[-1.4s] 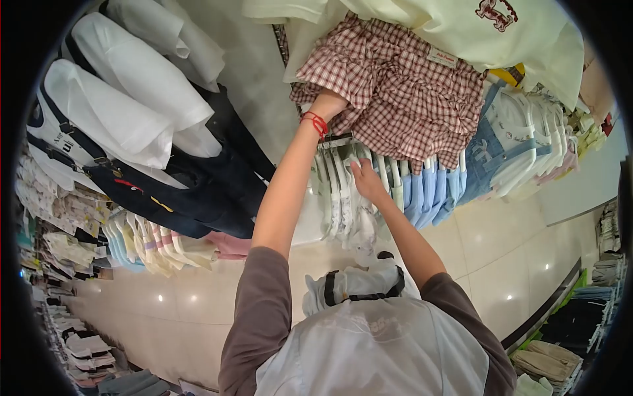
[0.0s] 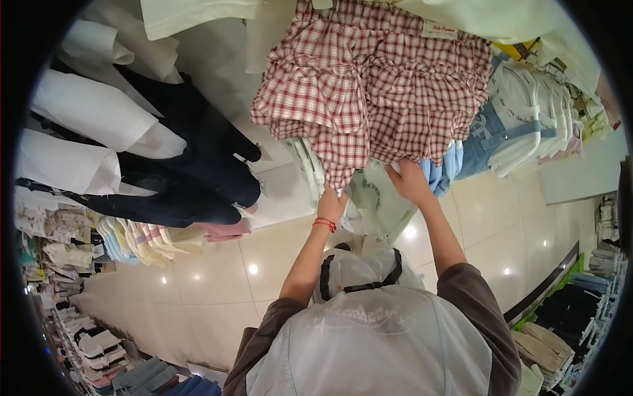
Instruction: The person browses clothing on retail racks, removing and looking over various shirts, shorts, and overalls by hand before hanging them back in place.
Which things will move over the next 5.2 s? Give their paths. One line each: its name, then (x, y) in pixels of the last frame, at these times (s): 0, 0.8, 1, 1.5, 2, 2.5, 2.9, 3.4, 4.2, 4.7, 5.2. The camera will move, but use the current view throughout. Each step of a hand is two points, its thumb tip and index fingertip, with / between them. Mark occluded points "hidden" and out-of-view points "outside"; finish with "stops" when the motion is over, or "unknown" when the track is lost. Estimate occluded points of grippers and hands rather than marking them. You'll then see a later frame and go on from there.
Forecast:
pale green T-shirt with dark lettering: (379, 203) (404, 256) (410, 249) (396, 228) (412, 239) (453, 226) (458, 228) (458, 259) (373, 230) (358, 196) (353, 200)
left hand: (345, 192)/(333, 189) (360, 243)/(349, 207) (365, 257)/(364, 239) (323, 251)/(321, 248) (353, 279)/(350, 266) (351, 264)/(348, 253) (326, 255)/(323, 246) (358, 236)/(349, 224) (338, 204)/(338, 188) (344, 207)/(344, 193) (340, 205)/(342, 193)
right hand: (388, 170)/(399, 168) (442, 252)/(452, 247) (455, 233)/(465, 227) (462, 199)/(470, 198) (487, 231)/(491, 226) (535, 228)/(535, 226) (538, 224)/(535, 224) (490, 278)/(490, 264) (368, 210)/(373, 210) (350, 158)/(357, 159) (344, 163)/(353, 163)

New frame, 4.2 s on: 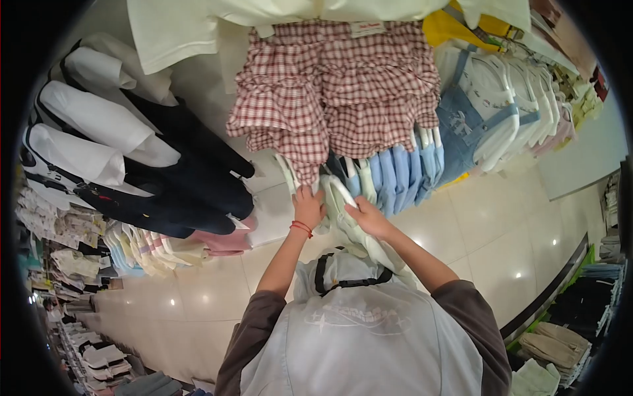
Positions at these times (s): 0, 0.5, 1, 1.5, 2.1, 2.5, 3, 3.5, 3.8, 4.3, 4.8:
pale green T-shirt with dark lettering: (354, 228) (341, 199) (339, 204) (339, 185) stops
blue T-shirt with gray stripes: (353, 183) (354, 186) (355, 188) (356, 191) (373, 199) (396, 225) (409, 245) (384, 230) (383, 231) (385, 224) (383, 212)
left hand: (323, 207)/(322, 192) (328, 209)/(326, 196) (324, 207)/(324, 196) (340, 210)/(344, 203) (342, 205)/(345, 197) (355, 209)/(350, 181) (380, 227)/(374, 215) (372, 224)/(358, 213) (360, 224)/(344, 212) (304, 235)/(317, 228) (347, 244)/(355, 238)
right hand: (346, 207)/(353, 208) (328, 162)/(336, 163) (324, 168)/(335, 169) (349, 176)/(358, 163) (392, 192)/(398, 186) (438, 236)/(443, 231) (441, 234)/(442, 219) (418, 223)/(430, 206) (407, 212)/(418, 197) (443, 207)/(448, 189) (453, 161)/(467, 156)

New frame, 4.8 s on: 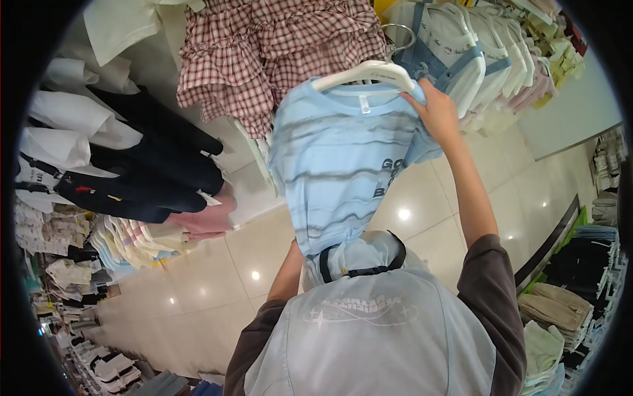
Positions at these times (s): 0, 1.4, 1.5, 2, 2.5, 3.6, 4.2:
blue T-shirt with gray stripes: (344, 163) (358, 220) (355, 217) (345, 203) (314, 145) (309, 134) (291, 124)
left hand: (311, 201)/(320, 196) (315, 244)/(311, 233) (308, 247)/(304, 239) (303, 238)/(305, 240) (305, 207)/(307, 205) (296, 139)/(289, 129) (304, 140)/(290, 130)
right hand: (403, 95)/(420, 90) (396, 207)/(406, 198) (393, 211)/(404, 203) (336, 171)/(343, 170) (304, 121)/(318, 122) (297, 120)/(308, 120) (318, 134)/(324, 116)

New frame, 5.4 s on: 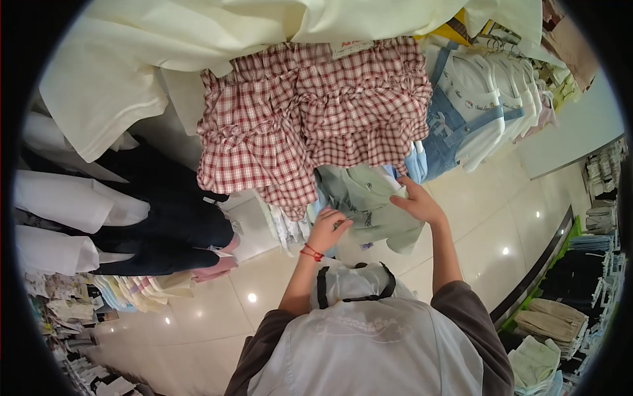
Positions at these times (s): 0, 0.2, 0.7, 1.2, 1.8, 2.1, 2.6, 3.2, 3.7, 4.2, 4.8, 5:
green T-shirt with gray stripes: (374, 206) (361, 206) (360, 216) (367, 224) (401, 235) (394, 233) (399, 238) (412, 252) (427, 256) (416, 257) stops
left hand: (349, 222)/(344, 221) (321, 228)/(319, 227) (310, 233)/(318, 223) (322, 231)/(320, 229) (362, 229)/(365, 222) (348, 232)/(359, 226) (358, 252)/(366, 225) (365, 255)/(364, 225) (371, 248)/(366, 238) (373, 259)/(370, 253) (372, 258)/(371, 252) (369, 255)/(368, 250)
right hand: (393, 199)/(396, 185) (393, 207)/(394, 196) (396, 214)/(396, 203) (397, 223)/(397, 210) (401, 234)/(399, 216) (402, 232)/(402, 217) (402, 237)/(400, 220) (409, 243)/(408, 224) (411, 246)/(410, 227) stops

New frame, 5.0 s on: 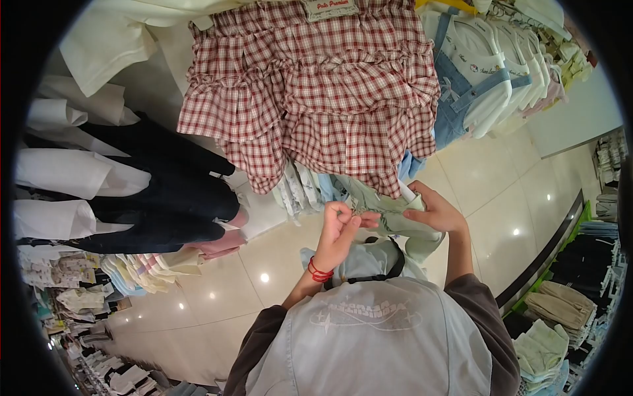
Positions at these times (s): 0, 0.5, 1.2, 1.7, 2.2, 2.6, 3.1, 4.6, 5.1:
green T-shirt with gray stripes: (390, 211) (387, 210) (388, 209) (389, 209) (390, 208) (392, 209) (394, 212) (391, 215) (371, 212)
left hand: (357, 218)/(356, 213) (354, 220)/(355, 215) (359, 221)/(361, 198) (356, 220)/(362, 200) (359, 218)/(360, 206) (360, 215)/(367, 201) (360, 219)/(368, 200) (366, 226)/(369, 206) (351, 208)/(337, 180)
right hand: (405, 214)/(405, 195) (406, 214)/(406, 194) (405, 213)/(406, 193) (405, 213)/(406, 193) (406, 212)/(405, 192) (406, 213)/(405, 193) (407, 215)/(406, 196) (406, 217)/(407, 197) (389, 216)/(396, 197)

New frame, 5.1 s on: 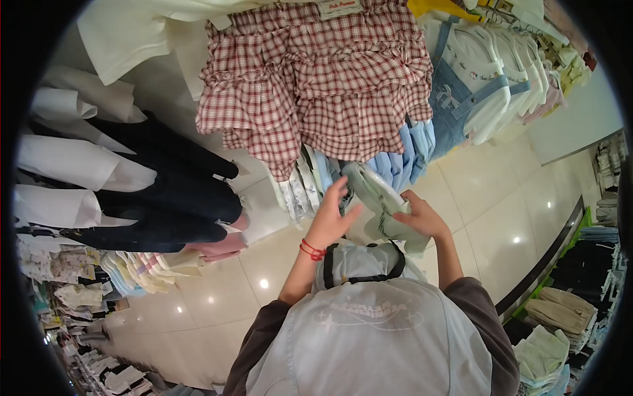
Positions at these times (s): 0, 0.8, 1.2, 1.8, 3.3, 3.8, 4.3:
green T-shirt with gray stripes: (381, 210) (351, 208) (337, 207) (304, 217) stops
red plaid ruffled shorts: (315, 82) (315, 82) (315, 82) (311, 85) (301, 103) (302, 104) (295, 98)
left hand: (359, 207)/(346, 180) (334, 143)/(328, 114) (332, 168)/(333, 137) (236, 157)/(241, 137) (210, 168)/(222, 149) (258, 172)/(278, 167) (180, 144)/(213, 110)
right hand: (396, 216)/(402, 199) (341, 177)/(351, 167) (327, 160)/(331, 146) (352, 133)/(361, 112) (295, 91)/(295, 81) (258, 133)/(264, 113) (367, 119)/(355, 92)

